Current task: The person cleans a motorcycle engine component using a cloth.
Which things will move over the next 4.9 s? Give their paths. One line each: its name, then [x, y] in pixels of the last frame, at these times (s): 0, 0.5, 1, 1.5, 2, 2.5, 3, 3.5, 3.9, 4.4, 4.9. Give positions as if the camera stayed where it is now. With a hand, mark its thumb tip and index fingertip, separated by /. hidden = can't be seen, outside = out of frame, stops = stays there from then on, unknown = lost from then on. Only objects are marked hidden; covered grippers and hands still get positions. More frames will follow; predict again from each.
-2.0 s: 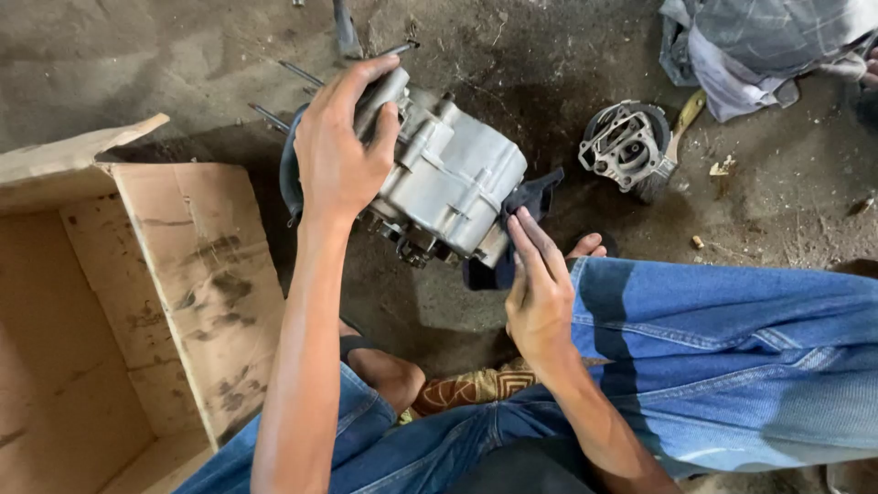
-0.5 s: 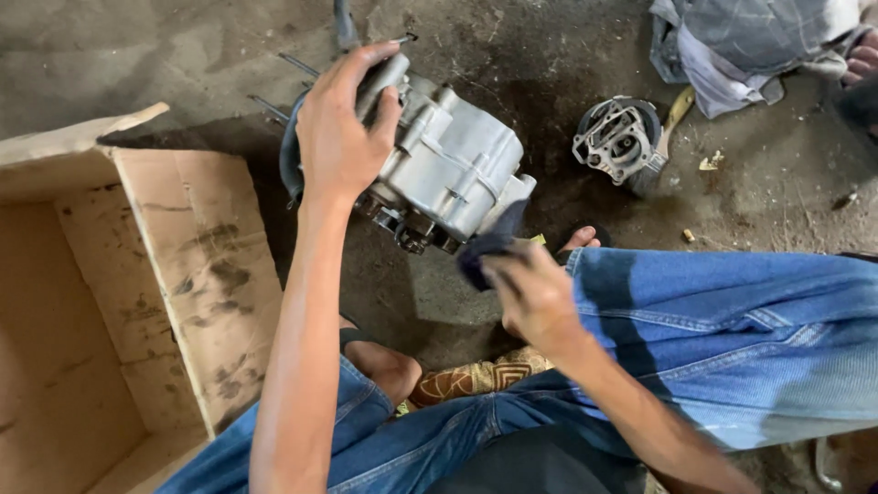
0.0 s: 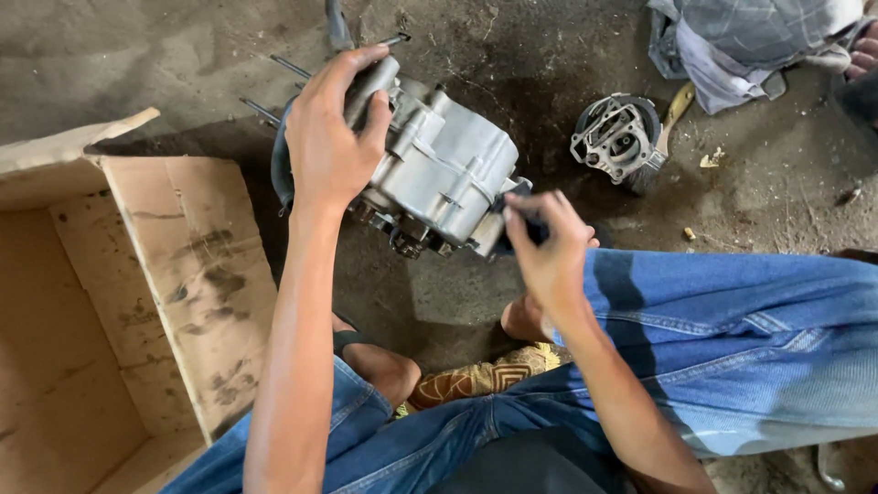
dark navy cloth: [521, 224] [495, 257] [497, 239] [526, 226] [496, 255] [497, 242] [493, 249] [484, 261] [495, 270] [505, 194] [502, 219]
right hand: [511, 208]/[514, 198] [500, 223]/[505, 214] [469, 243]/[474, 237] [509, 210]/[514, 190] [484, 239]/[487, 227] [490, 224]/[495, 206] [492, 228]/[495, 212] [508, 227]/[511, 210] [477, 256]/[480, 242] [494, 234]/[499, 207] [501, 283]/[495, 224]

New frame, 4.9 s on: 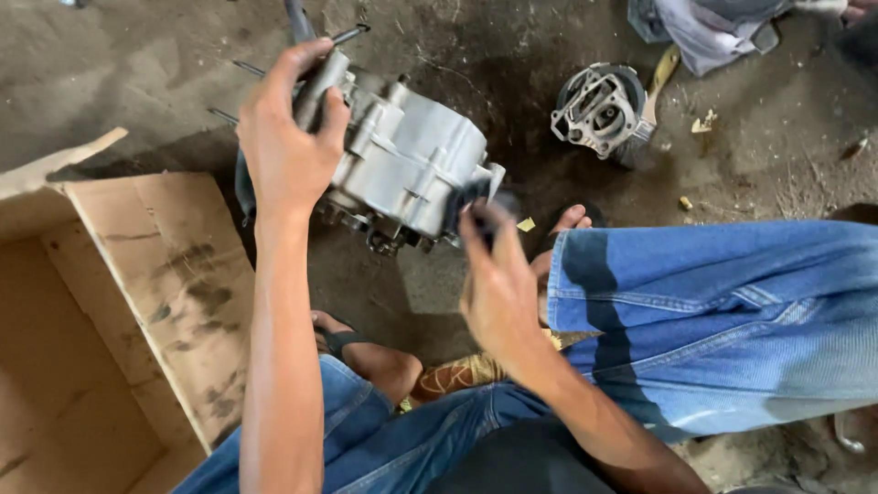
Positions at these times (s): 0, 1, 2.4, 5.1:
silver engine crankcase: [384, 155] [383, 154] [369, 167] [384, 155]
dark navy cloth: [476, 213] [552, 182] [500, 204] [471, 203]
left hand: [333, 89]/[324, 46] [337, 91]/[326, 50] [328, 92]/[309, 56] [356, 77]/[332, 71]
right hand: [482, 278]/[468, 219] [538, 206]/[553, 177] [498, 233]/[501, 210] [496, 256]/[447, 233]

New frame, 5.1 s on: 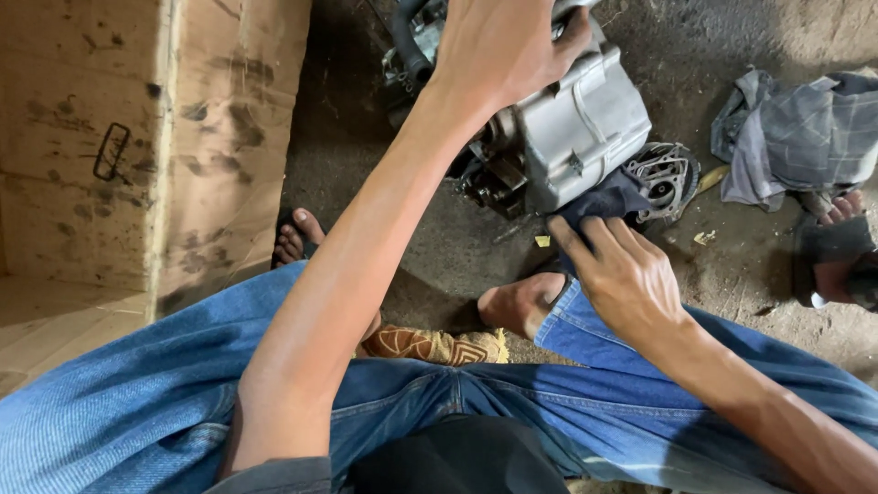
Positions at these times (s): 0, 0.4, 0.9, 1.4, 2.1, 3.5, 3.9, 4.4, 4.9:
dark navy cloth: [601, 204] [593, 207] [579, 225] [583, 221] [577, 226] [671, 228] [577, 238] [604, 203] [593, 259]
left hand: [586, 23]/outside [584, 21]/[559, 22] [586, 24]/[571, 16] [585, 21]/[567, 16] [582, 20]/[566, 14] [590, 19]/[568, 15] [592, 19]/[571, 13] [585, 25]/[566, 18] [590, 17]/outside
right hand: [586, 261]/[559, 216] [568, 253]/[553, 212] [580, 249]/[575, 220] [582, 252]/[556, 216] [569, 258]/[574, 209] [731, 226]/[712, 212] [584, 245]/[577, 219] [579, 251]/[572, 206] [625, 223]/[628, 206]

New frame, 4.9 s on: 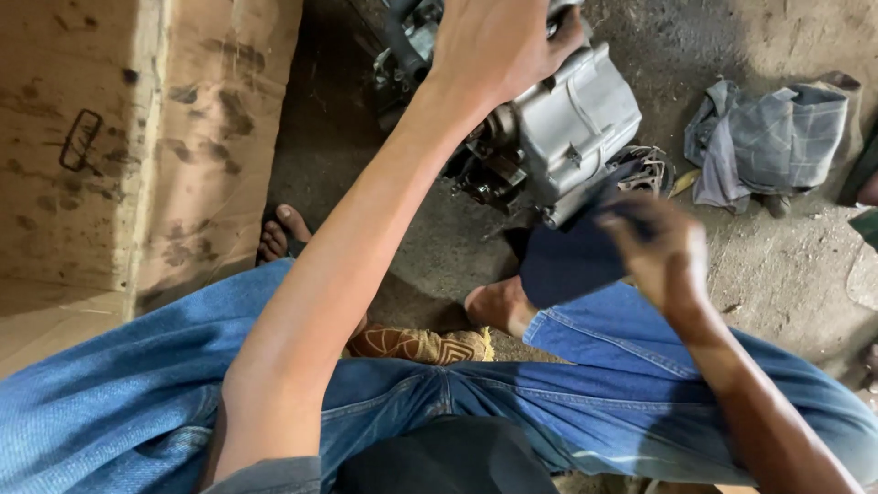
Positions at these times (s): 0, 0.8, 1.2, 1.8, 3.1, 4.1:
dark navy cloth: [576, 254] [558, 260] [527, 230] [540, 228] [597, 192] [572, 173]
right hand: [607, 219]/[609, 203] [587, 242]/[584, 223] [557, 238]/[566, 212] [598, 192]/[582, 191] [605, 200]/[617, 174] [551, 202]/[554, 180]

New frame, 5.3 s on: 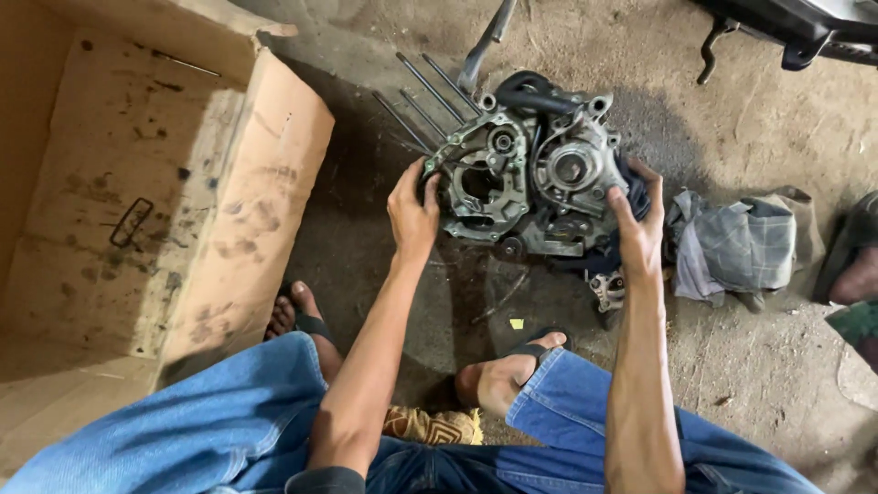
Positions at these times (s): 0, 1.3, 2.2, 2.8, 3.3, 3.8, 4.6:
silver engine crankcase: [528, 176] [478, 216] [469, 224] stops
dark navy cloth: [624, 213] [539, 292] [542, 288] [535, 277] [536, 272] [539, 284] [530, 313]
left hand: [435, 175]/[425, 159] [400, 183]/[394, 164] [478, 206]/[443, 156] [494, 224]/[444, 165] stops
right hand: [609, 192]/[630, 164] [555, 268]/[563, 249] [539, 310]/[545, 277] [533, 308]/[544, 268] [537, 309]/[545, 264] [535, 315]/[546, 270] [525, 329]/[535, 285]

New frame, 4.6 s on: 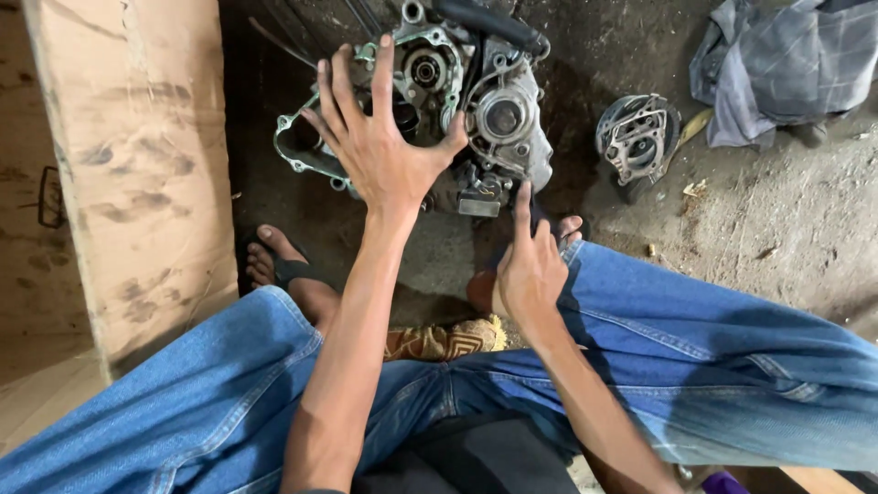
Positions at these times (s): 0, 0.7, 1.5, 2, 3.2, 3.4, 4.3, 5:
dark navy cloth: [528, 213] [520, 165] [519, 166] [516, 159] [562, 226] [567, 168] [520, 153] [519, 155]
right hand: [525, 232]/[531, 179] [544, 190]/[531, 156] [557, 187]/[526, 155] [557, 185]/[506, 145] [559, 200]/[531, 176] [568, 150]/[550, 130] [508, 165]/[513, 150] [499, 162]/[505, 146]

